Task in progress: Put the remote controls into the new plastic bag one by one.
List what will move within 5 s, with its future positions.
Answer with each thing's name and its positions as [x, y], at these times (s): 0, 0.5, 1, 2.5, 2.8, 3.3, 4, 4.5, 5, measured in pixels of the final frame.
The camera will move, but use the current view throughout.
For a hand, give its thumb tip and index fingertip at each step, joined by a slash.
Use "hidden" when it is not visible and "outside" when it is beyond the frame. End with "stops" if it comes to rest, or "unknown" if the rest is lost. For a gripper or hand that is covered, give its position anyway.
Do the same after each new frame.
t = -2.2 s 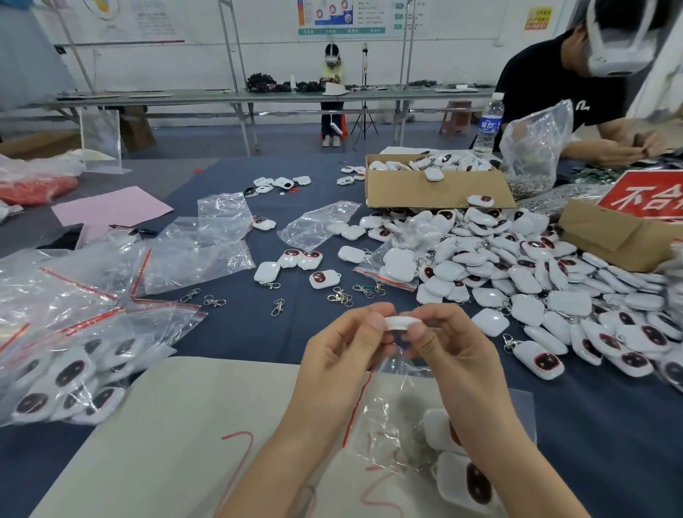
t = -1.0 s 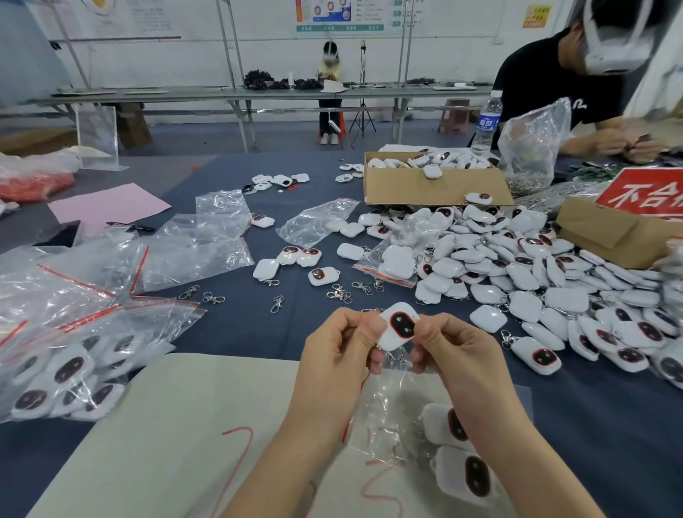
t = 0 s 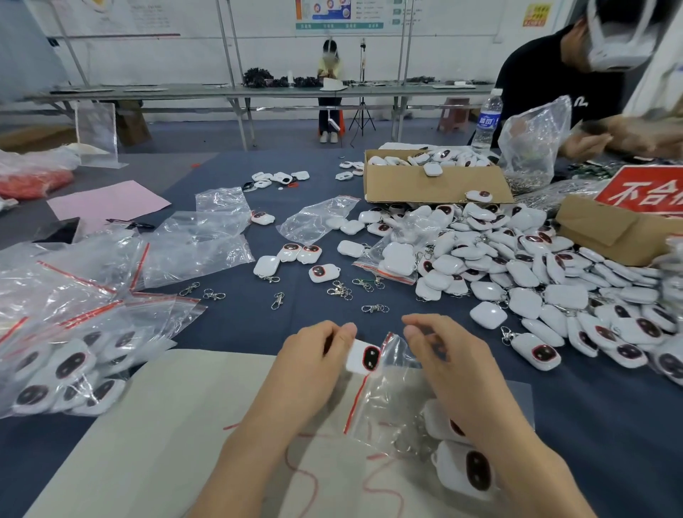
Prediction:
white keychain remote control: [362, 357] [409, 381] hidden [419, 403] stops
white keychain remote control: [536, 351] [536, 351] [536, 351] [380, 315] [389, 323] [392, 323] [393, 327] stops
left hand: [351, 322]/[331, 361] [397, 343]/[386, 375] [414, 386]/[394, 408] [373, 311]/[382, 294] [382, 324]/[386, 311] [387, 326]/[395, 307] [390, 334]/[397, 317] [383, 317]/[394, 306] [384, 325]/[396, 316]
right hand: [406, 330]/[398, 327] [401, 330]/[394, 343] [394, 338]/[381, 345] [391, 340]/[365, 328] [397, 325]/[391, 301] [397, 323]/[393, 300] [393, 331]/[387, 307] [397, 323]/[388, 300] [396, 323]/[385, 306]

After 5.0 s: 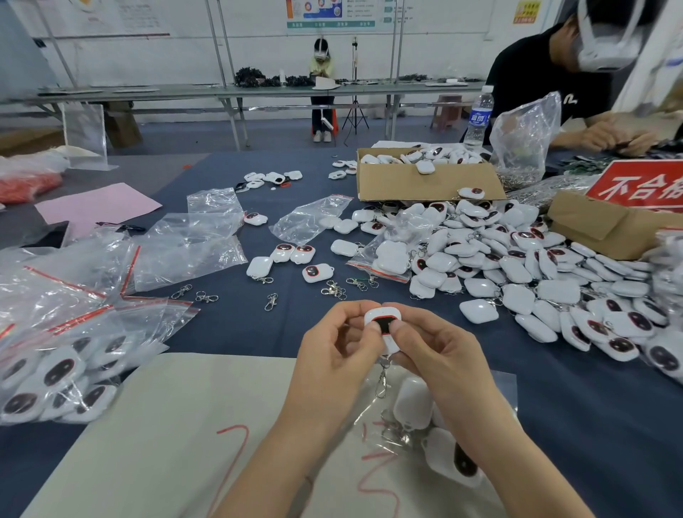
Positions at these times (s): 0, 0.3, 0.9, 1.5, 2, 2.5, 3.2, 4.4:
white keychain remote control: [383, 329] [384, 328] [387, 329] [388, 323] [380, 324] [382, 322] [382, 324] [400, 321]
left hand: [377, 324]/[389, 315] [376, 321]/[390, 310] [365, 321]/[392, 310] [384, 338]/[384, 294] [382, 333]/[379, 287] [378, 324]/[386, 301] [380, 327]/[388, 308] [382, 326]/[381, 323]
right hand: [389, 322]/[378, 305] [391, 322]/[381, 304] [394, 319]/[384, 303] [397, 319]/[387, 296] [386, 331]/[380, 300] [387, 325]/[381, 296] [385, 329]/[380, 302] [405, 318]/[401, 314]

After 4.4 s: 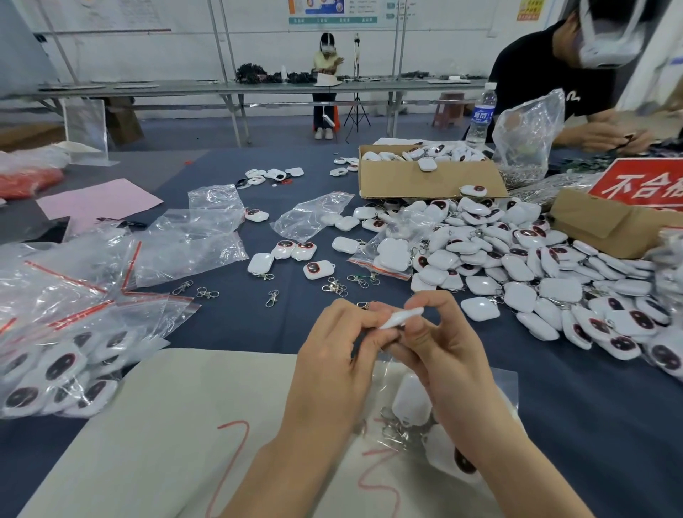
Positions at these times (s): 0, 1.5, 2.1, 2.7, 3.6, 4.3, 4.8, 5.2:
white keychain remote control: [401, 318] [387, 328] [378, 333] [400, 311] [504, 300] stops
white keychain remote control: [480, 309] [480, 309] [480, 309] [480, 309] [481, 307] [435, 286] [402, 285] [398, 299]
left hand: [383, 323]/[383, 319] [388, 316]/[390, 305] [365, 316]/[379, 314] [397, 318]/[403, 295] [340, 287]/[350, 271] [405, 286]/[412, 272] [388, 283]/[400, 282] [387, 293]/[398, 298]
right hand: [407, 314]/[402, 311] [392, 328]/[388, 285] [390, 323]/[374, 308] [425, 289]/[420, 273] [464, 302]/[462, 277] [426, 267]/[437, 232] [410, 288]/[403, 268] [399, 296]/[392, 281]

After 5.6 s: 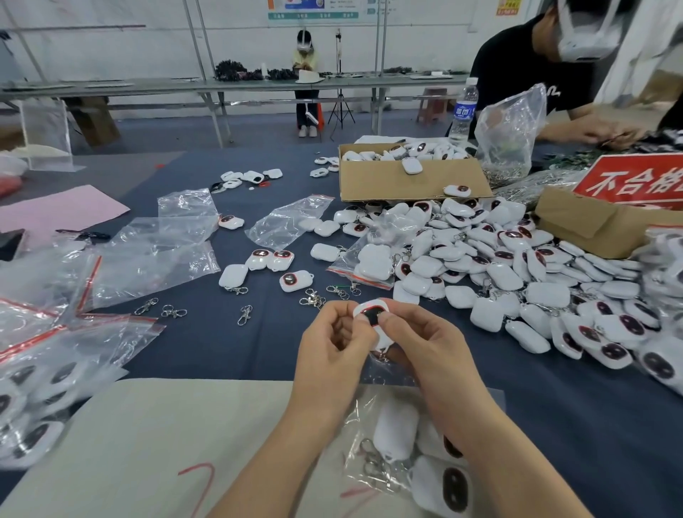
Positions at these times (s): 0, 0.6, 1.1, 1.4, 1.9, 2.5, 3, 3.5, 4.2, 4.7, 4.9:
white keychain remote control: [374, 324] [377, 320] [382, 315] [376, 315] [380, 310] [388, 315] [385, 309] [386, 315] [377, 312] [306, 345] [324, 380]
left hand: [367, 316]/[374, 321] [366, 311]/[379, 304] [379, 320]/[387, 300] [376, 322]/[382, 303] [376, 317]/[376, 296] [381, 318]/[381, 311] [380, 315]/[376, 290] [373, 320]/[381, 310] [359, 300]/[376, 297] [292, 322]/[305, 333] [316, 356]/[331, 362]
right hand: [377, 315]/[372, 302] [383, 308]/[379, 299] [392, 306]/[384, 295] [381, 317]/[376, 298] [386, 313]/[382, 293] [389, 319]/[384, 311] [392, 317]/[388, 279] [407, 305]/[387, 293] [392, 307]/[380, 302] [373, 338]/[366, 346] [365, 343]/[364, 359]

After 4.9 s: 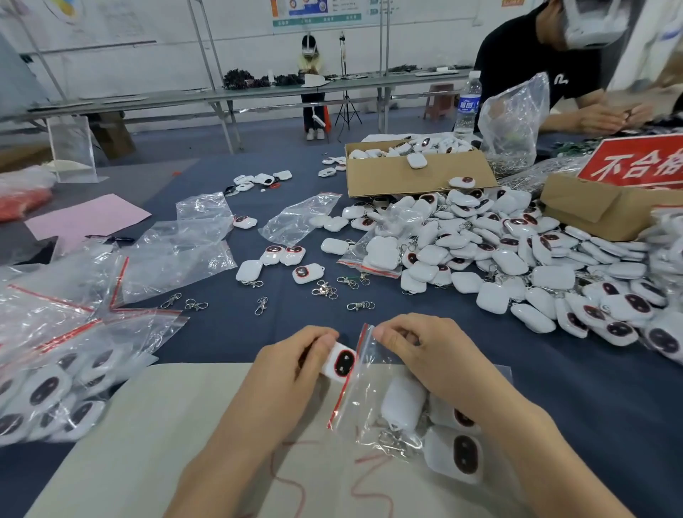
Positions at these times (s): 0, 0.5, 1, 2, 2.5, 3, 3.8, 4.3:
white keychain remote control: [493, 298] [493, 298] [493, 298] [469, 286] [403, 313] [380, 306] [388, 307] [386, 304]
white keychain remote control: [337, 362] [370, 367] [401, 363] [417, 364] stops
left hand: [328, 338]/[342, 343] [356, 342]/[359, 340] [366, 346]/[379, 322] [322, 291]/[338, 282] [400, 303]/[404, 298] [373, 296]/[384, 296] [384, 298]/[392, 295] [388, 309]/[391, 292]
right hand: [374, 326]/[373, 341] [374, 321]/[370, 331] [382, 315]/[375, 327] [490, 286]/[478, 302] [411, 279]/[406, 309] [388, 303]/[377, 296] [393, 299]/[383, 307] [392, 306]/[381, 297]

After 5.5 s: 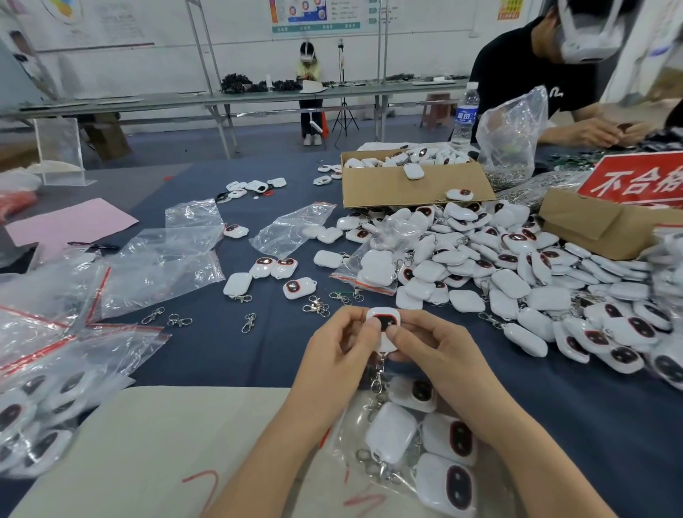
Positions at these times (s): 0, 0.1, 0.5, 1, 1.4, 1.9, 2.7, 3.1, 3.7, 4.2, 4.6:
white keychain remote control: [383, 329] [383, 329] [391, 328] [391, 322] [393, 320] [388, 328] [379, 326] [388, 325] [308, 361] [354, 394] [365, 402]
left hand: [376, 316]/[388, 320] [376, 317]/[388, 319] [380, 325]/[385, 325] [392, 326]/[387, 316] [394, 325]/[386, 314] [379, 334]/[383, 314] [366, 310]/[379, 304] [378, 326]/[394, 312] [292, 334]/[308, 339] [344, 363]/[349, 371] [350, 363]/[351, 347]
right hand: [388, 328]/[379, 316] [389, 325]/[379, 314] [393, 329]/[391, 323] [396, 324]/[391, 322] [396, 326]/[398, 326] [398, 328]/[383, 306] [389, 328]/[382, 305] [403, 318]/[400, 323] [376, 351]/[364, 337] [371, 362]/[351, 342] [378, 353]/[364, 342]

